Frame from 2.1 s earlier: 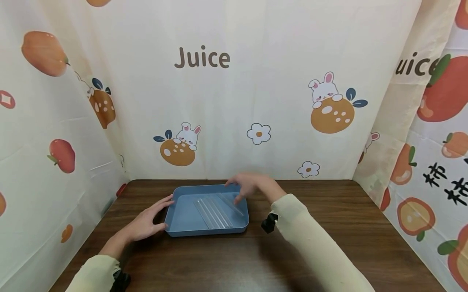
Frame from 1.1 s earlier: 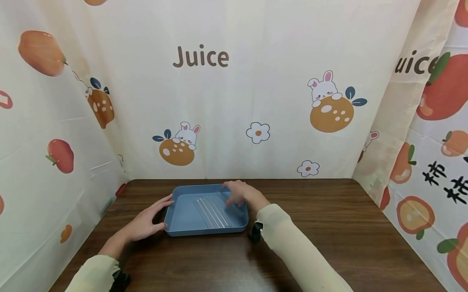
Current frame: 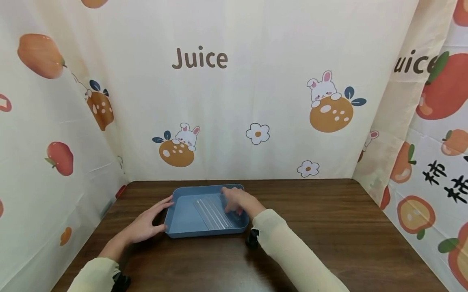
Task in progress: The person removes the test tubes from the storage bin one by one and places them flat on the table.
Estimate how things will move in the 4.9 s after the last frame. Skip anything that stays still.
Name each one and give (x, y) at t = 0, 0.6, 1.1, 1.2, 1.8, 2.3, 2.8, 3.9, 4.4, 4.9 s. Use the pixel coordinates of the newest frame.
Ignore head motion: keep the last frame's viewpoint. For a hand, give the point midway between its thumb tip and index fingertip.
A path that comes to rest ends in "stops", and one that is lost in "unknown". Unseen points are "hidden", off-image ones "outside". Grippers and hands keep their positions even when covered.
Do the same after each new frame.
clear test tube: (230, 205) (230, 205) (230, 206) (231, 206) (230, 206) (230, 204) (230, 203) (240, 204) (251, 204) (265, 203)
right hand: (222, 203) (223, 204) (225, 208) (224, 208) (223, 206) (221, 203) (221, 201) (232, 202) (244, 201) (258, 201)

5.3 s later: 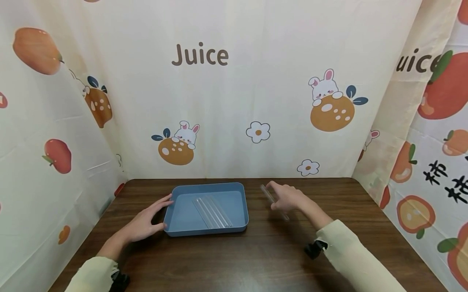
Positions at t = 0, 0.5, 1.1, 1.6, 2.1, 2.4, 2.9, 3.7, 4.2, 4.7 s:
clear test tube: (275, 203) (282, 204) (283, 208) (283, 211) stops
right hand: (269, 200) (278, 200) (280, 204) (280, 207) (280, 208) (280, 207) (280, 206) (280, 203) (272, 200) (262, 199)

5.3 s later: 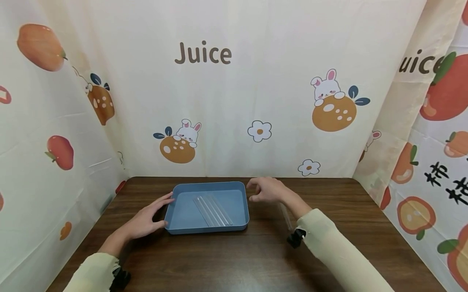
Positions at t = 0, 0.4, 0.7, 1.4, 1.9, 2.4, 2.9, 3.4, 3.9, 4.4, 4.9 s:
right hand: (249, 196) (240, 195) (232, 196) (224, 198) (219, 201) (215, 203) stops

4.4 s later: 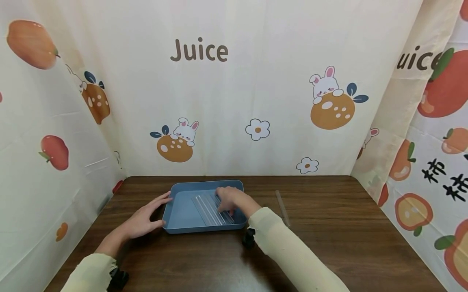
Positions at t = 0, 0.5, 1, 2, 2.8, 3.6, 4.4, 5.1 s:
clear test tube: (222, 208) (222, 207) (224, 205) (230, 204) (242, 206) (263, 205) (278, 203) (289, 204)
right hand: (216, 204) (215, 203) (216, 200) (222, 199) (234, 201) (257, 200) (273, 197) (284, 198)

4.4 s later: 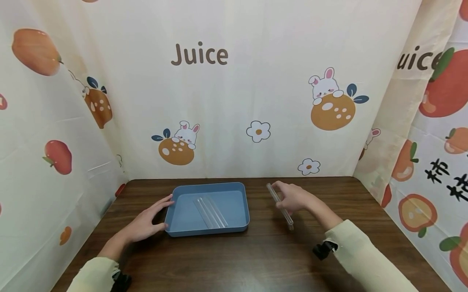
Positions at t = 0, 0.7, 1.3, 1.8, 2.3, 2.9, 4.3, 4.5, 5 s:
clear test tube: (280, 204) (290, 206) (295, 206) (300, 207) (299, 209) stops
right hand: (274, 199) (286, 199) (291, 200) (296, 201) (296, 203) (295, 205) (285, 192) (277, 192) (262, 194)

